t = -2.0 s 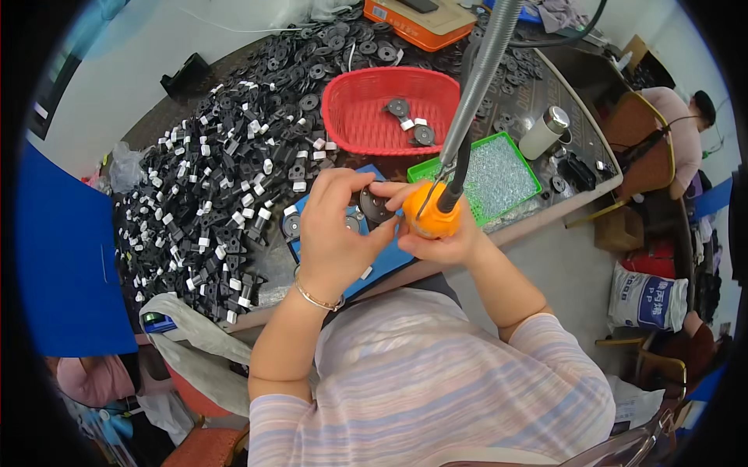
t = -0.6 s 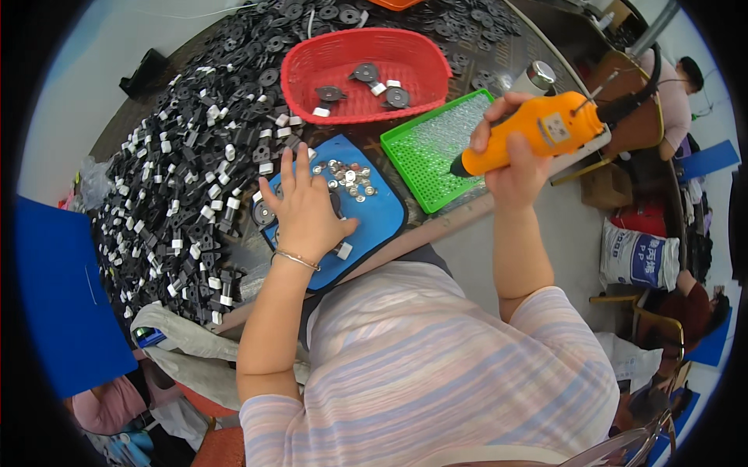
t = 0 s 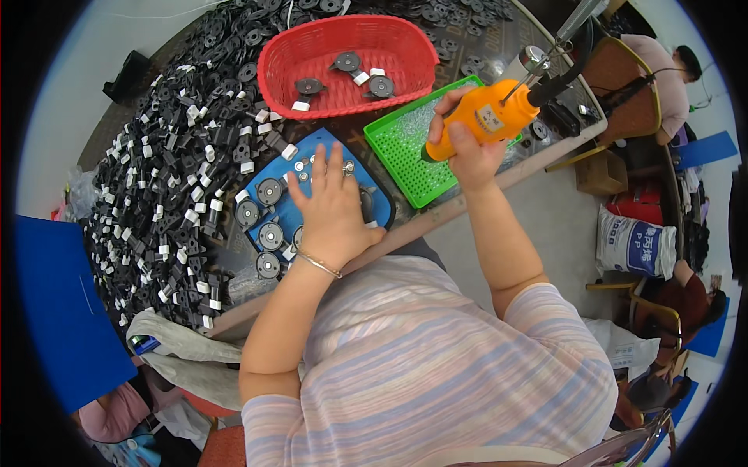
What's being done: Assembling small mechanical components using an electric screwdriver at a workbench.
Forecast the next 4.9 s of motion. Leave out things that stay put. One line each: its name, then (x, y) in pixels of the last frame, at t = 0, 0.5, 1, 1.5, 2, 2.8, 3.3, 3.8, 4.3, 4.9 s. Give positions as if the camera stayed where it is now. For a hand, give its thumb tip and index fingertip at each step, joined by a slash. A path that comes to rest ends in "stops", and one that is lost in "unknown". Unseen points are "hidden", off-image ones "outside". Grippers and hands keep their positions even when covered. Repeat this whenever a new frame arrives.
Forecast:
orange electric screwdriver: (485, 119) (507, 124) (423, 139) (436, 118) (481, 111) (491, 110) (445, 159) (420, 165) (503, 167) (482, 152)
black round component with white tab: (366, 204) (370, 203) (370, 204) (369, 203) (371, 204) (372, 203) (371, 203) (367, 205) (372, 158) (318, 60)
left hand: (372, 229)/(349, 189) (374, 226)/(356, 186) (376, 220)/(367, 191) (375, 220)/(364, 195) (375, 220)/(363, 194) (376, 219)/(364, 193) (375, 220)/(364, 193) (372, 215)/(365, 191) (368, 185)/(354, 141) (288, 195)/(273, 173)
right hand: (448, 124)/(454, 94) (465, 127)/(465, 95) (369, 170)/(369, 135) (392, 162)/(374, 118) (445, 120)/(444, 95) (457, 110)/(453, 88) (400, 197)/(388, 151) (371, 215)/(365, 168) (548, 223)/(466, 189) (502, 186)/(444, 150)

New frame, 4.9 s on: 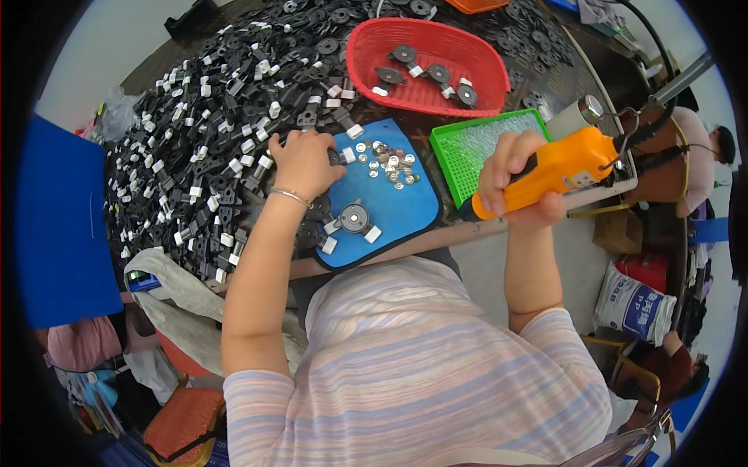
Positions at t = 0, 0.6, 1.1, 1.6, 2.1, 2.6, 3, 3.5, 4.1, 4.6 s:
orange electric screwdriver: (549, 173) (546, 144) (545, 138) (529, 158) (498, 149) (563, 132) (535, 123) (534, 121) (494, 146) (460, 144)
black round component with white tab: (331, 158) (423, 208) (413, 201) stops
left hand: (338, 172)/(328, 147) (412, 225)/(428, 197) (415, 218)/(407, 187) stops
right hand: (561, 203)/(517, 164) (521, 138)/(523, 118) (521, 133)/(523, 115) (498, 174)/(479, 133) (449, 168)/(450, 138) (538, 140)/(525, 103) (506, 119)/(510, 101) (507, 117)/(509, 101) (443, 167)/(444, 131) (406, 181)/(413, 138)

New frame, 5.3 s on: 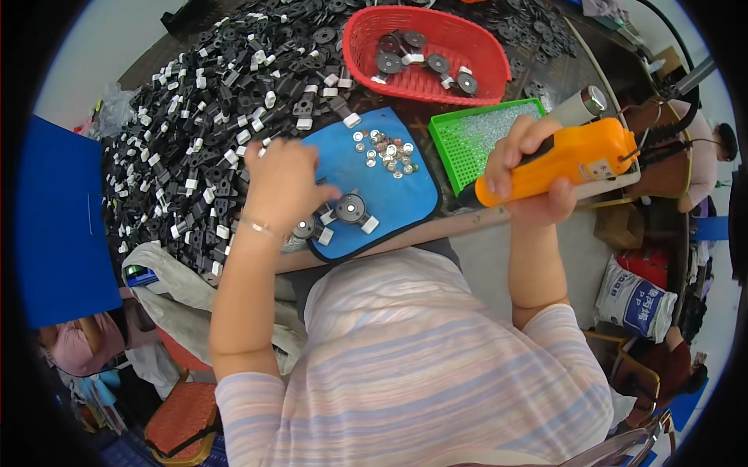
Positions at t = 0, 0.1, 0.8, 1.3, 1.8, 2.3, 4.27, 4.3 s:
orange electric screwdriver: (556, 162) (553, 158) (572, 143) (556, 134) (557, 132) (542, 150) (539, 115) (538, 114)
black round component with white tab: (315, 194) (314, 194) (314, 164) (425, 192) stops
left hand: (333, 194)/(312, 170) (323, 211)/(303, 193) (318, 183)/(303, 153) (418, 211)/(413, 181) stops
right hand: (563, 193)/(521, 147) (558, 184)/(521, 140) (558, 147)/(547, 115) (530, 129)/(531, 110) (534, 125)/(531, 109) (515, 167)/(494, 124) (506, 110)/(511, 91) (506, 110)/(511, 90)

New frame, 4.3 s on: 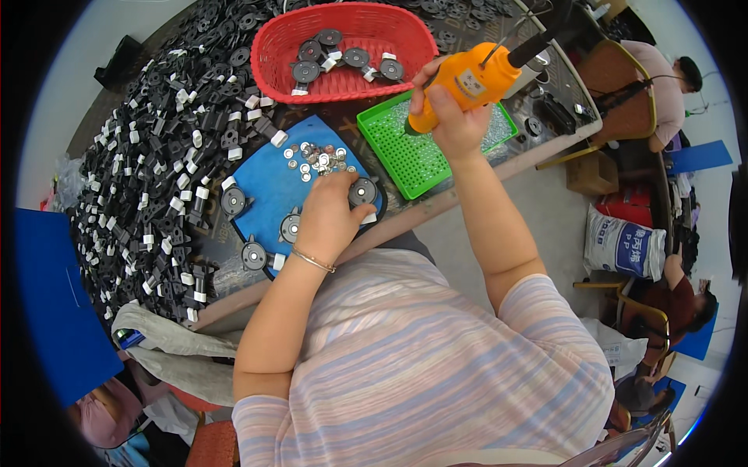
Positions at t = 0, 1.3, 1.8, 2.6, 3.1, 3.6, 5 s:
orange electric screwdriver: (465, 85) (471, 79) (444, 142) (526, 151) (459, 138) (482, 120) (455, 125)
black round component with white tab: (362, 193) (362, 191) (363, 193) (367, 164) (288, 47) stops
black round component with white tab: (292, 228) (292, 228) (292, 228) (293, 227) (294, 227) (317, 215) (338, 206)
green screw tray: (431, 137) (431, 137) (431, 137) (431, 137) (417, 135) (397, 148) (397, 146)
left hand: (368, 209)/(354, 180) (368, 210)/(355, 178) (367, 209)/(358, 179) (362, 181)/(351, 135) (305, 237)/(279, 209) (323, 230)/(307, 202) (351, 219)/(327, 191)
right hand: (427, 89)/(430, 67) (439, 80)/(437, 62) (395, 178)/(382, 136) (544, 216)/(468, 161) (417, 171)/(405, 122) (433, 146)/(423, 98) (400, 137)/(409, 112)

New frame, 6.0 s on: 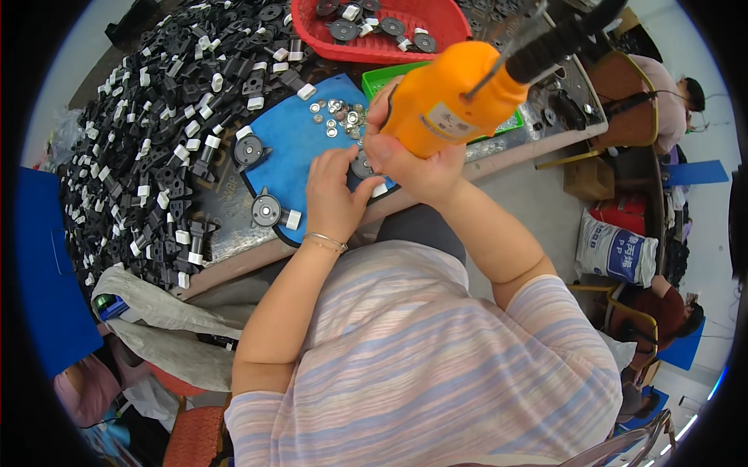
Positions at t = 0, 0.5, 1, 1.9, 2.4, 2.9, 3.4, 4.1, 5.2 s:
orange electric screwdriver: (446, 103) (503, 92) (493, 89) (521, 92) (435, 81) (403, 75) (554, 136) (438, 67) (360, 57)
black round component with white tab: (363, 165) (368, 161) (364, 163) (364, 162) (368, 164) (368, 164) (363, 142) (373, 26) (373, 26)
left hand: (378, 181)/(356, 151) (378, 180)/(357, 151) (377, 181)/(356, 152) (378, 179)/(357, 151) (379, 181)/(358, 155) (381, 180)/(358, 160) (380, 154)/(355, 124) (541, 271)/(539, 259) (606, 335)/(578, 331)
right hand: (368, 141)/(381, 108) (445, 134)/(419, 82) (438, 103)/(440, 73) (450, 103)/(445, 68) (363, 110)/(369, 77) (342, 119)/(345, 86) (537, 177)/(500, 130) (389, 93)/(394, 57) (303, 78)/(307, 47)

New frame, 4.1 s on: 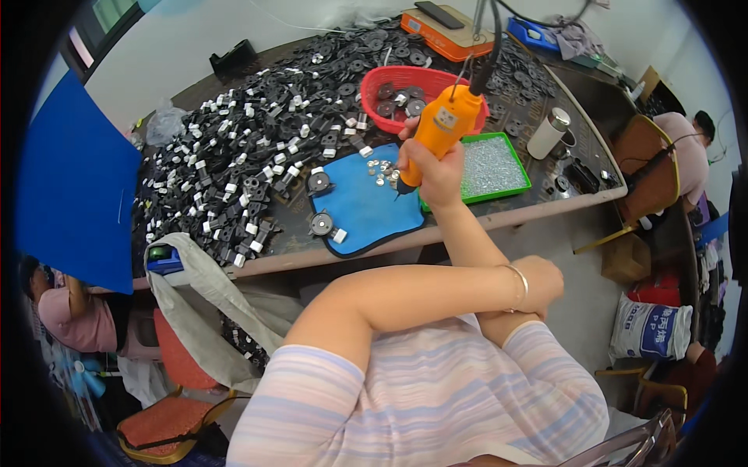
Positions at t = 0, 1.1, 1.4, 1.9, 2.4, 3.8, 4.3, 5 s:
orange electric screwdriver: (442, 131) (396, 123) (386, 117) (384, 120) (404, 122) (483, 139) (505, 148) (493, 151)
black round component with white tab: (321, 224) (321, 224) (321, 224) (321, 224) (321, 224) (321, 224) (343, 222) (394, 212)
left hand: (544, 311)/(542, 300) (605, 360)/(576, 361) (603, 377)/(598, 381) (614, 339)/(609, 351) (603, 326)/(602, 341) (399, 277)/(409, 254) (351, 238)/(344, 206) (395, 236)/(400, 195)
right hand: (411, 146)/(416, 125) (363, 131)/(367, 114) (351, 124)/(354, 108) (347, 130)/(351, 114) (362, 134)/(369, 115) (467, 153)/(458, 128) (465, 155)/(472, 136) (454, 157)/(465, 138)

